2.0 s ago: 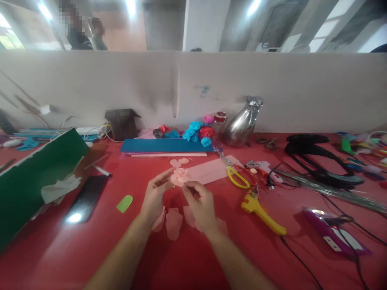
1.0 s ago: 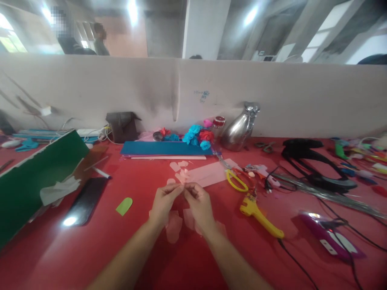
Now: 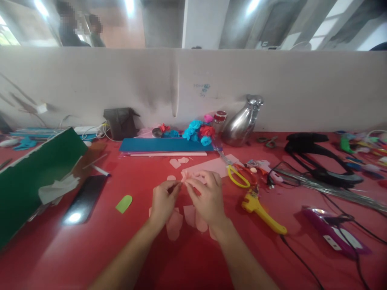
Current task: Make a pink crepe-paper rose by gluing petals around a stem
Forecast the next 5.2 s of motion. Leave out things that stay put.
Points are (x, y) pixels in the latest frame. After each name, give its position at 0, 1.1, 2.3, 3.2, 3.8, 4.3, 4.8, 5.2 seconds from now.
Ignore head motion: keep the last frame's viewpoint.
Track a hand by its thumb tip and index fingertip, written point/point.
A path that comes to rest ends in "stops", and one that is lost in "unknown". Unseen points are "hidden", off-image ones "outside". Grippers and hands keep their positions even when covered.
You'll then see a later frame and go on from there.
yellow hot glue gun: (259, 209) (254, 204) (202, 196) (201, 199) (202, 196) (203, 199) (204, 199) (241, 191)
right hand: (191, 182)/(187, 181) (260, 207)/(260, 199) (200, 201)/(201, 197) (202, 205)/(201, 201) (204, 201)/(203, 197) (206, 203)/(203, 199) (208, 203)/(204, 199) (250, 201)/(246, 194)

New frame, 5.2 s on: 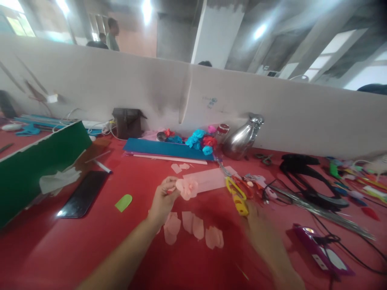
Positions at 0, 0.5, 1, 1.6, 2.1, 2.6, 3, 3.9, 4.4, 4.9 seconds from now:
pink crepe-paper rose on stem: (187, 188) (182, 182) (180, 175) (187, 182) (190, 185) (186, 187) (188, 186) (190, 185) (194, 174) (185, 174)
yellow hot glue gun: (239, 202) (244, 216) (251, 220) stops
left hand: (184, 189)/(185, 192) (183, 187)/(184, 189) (183, 186)/(184, 185) (184, 187)/(184, 189) (172, 178)/(180, 193) (168, 173)/(173, 183) (179, 183)/(179, 191) (185, 190)/(184, 199) (181, 187)/(187, 182) (181, 184)/(182, 183)
right hand: (246, 213)/(243, 206) (255, 225)/(247, 207) (183, 191)/(180, 191) (188, 194)/(185, 195) (193, 193)/(189, 197) (194, 192)/(188, 192) (195, 192)/(189, 191) (195, 192)/(191, 194) (190, 191)/(189, 195) (184, 196)/(183, 201)

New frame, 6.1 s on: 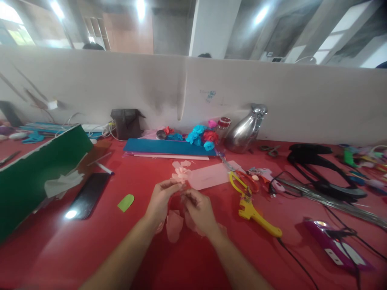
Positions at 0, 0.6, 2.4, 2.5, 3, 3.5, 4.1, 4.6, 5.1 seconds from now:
pink crepe-paper rose on stem: (181, 176) (182, 177) (180, 175) (180, 171) (186, 168) (190, 173) (190, 173) (189, 172) (186, 168)
yellow hot glue gun: (255, 216) (255, 216) (254, 214) (254, 214) (251, 198) (215, 197) (215, 198) (215, 199) (261, 214)
right hand: (184, 196)/(181, 198) (183, 197)/(180, 197) (269, 223)/(262, 214) (267, 226)/(260, 212) (240, 207)/(238, 207) (209, 208)/(214, 210) (209, 206)/(215, 212) (207, 208)/(214, 212) (264, 219)/(263, 214)

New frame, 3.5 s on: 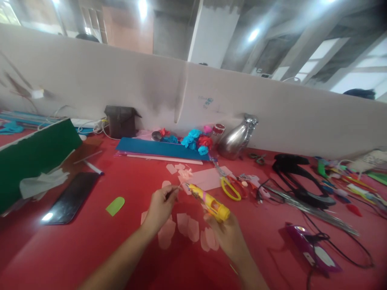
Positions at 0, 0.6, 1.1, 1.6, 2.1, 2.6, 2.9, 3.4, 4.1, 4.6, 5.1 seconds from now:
pink crepe-paper rose on stem: (185, 176) (185, 176) (184, 175) (182, 171) (184, 173) (190, 179) (191, 179) (188, 176) (187, 175) (188, 178) (188, 188)
yellow hot glue gun: (210, 202) (209, 203) (209, 204) (249, 218) (255, 229) stops
left hand: (178, 189)/(182, 192) (177, 189)/(182, 190) (177, 189)/(182, 192) (179, 186)/(183, 189) (181, 188)/(185, 189) (187, 194)/(189, 193) stops
right hand: (203, 213)/(207, 215) (203, 210)/(209, 217) (201, 213)/(207, 217) (252, 224)/(251, 219) (191, 181)/(187, 185) (193, 187)/(193, 190) (193, 187)/(194, 190) (198, 186)/(198, 194) (193, 188)/(196, 197) (194, 187)/(193, 193) (197, 191)/(195, 192)

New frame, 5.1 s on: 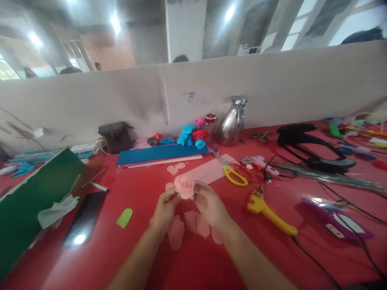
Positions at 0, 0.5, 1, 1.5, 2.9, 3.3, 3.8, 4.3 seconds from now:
pink crepe-paper rose on stem: (184, 186) (178, 191) (179, 188) (184, 190) (181, 182) (181, 179) (152, 167) (146, 163)
left hand: (185, 193)/(188, 193) (184, 191)/(188, 191) (175, 191)/(178, 189) (178, 193)/(178, 195) (184, 192)/(188, 187) (185, 192)/(189, 188) (160, 182)/(158, 180) (150, 179)/(149, 176)
right hand: (193, 187)/(191, 189) (194, 188)/(194, 192) (199, 193)/(199, 196) (193, 185)/(193, 192) (184, 189)/(182, 190) (184, 188)/(182, 188) (186, 185)/(186, 193) (175, 214)/(175, 216)

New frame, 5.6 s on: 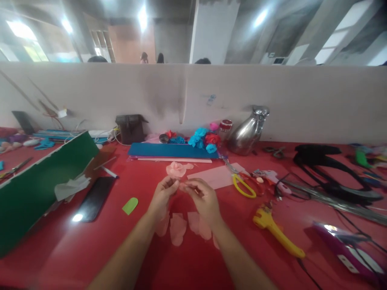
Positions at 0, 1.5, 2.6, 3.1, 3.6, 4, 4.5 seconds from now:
pink crepe-paper rose on stem: (176, 171) (166, 171) (156, 165) (152, 162) (154, 160) (162, 164) (167, 167)
single pink paper petal: (183, 187) (182, 190) (180, 169) hidden hidden hidden hidden
small pink paper petal scraps: (189, 166) (189, 166) (189, 166) (189, 166) (189, 166) (186, 168) (197, 164)
left hand: (180, 182)/(180, 181) (178, 181)/(176, 188) unknown
right hand: (188, 186)/(185, 185) (187, 187)/(187, 189) (182, 173)/(181, 174) (180, 206)/(177, 208) (191, 183)/(179, 185) (188, 168)/(188, 170) (198, 165)/(195, 166)

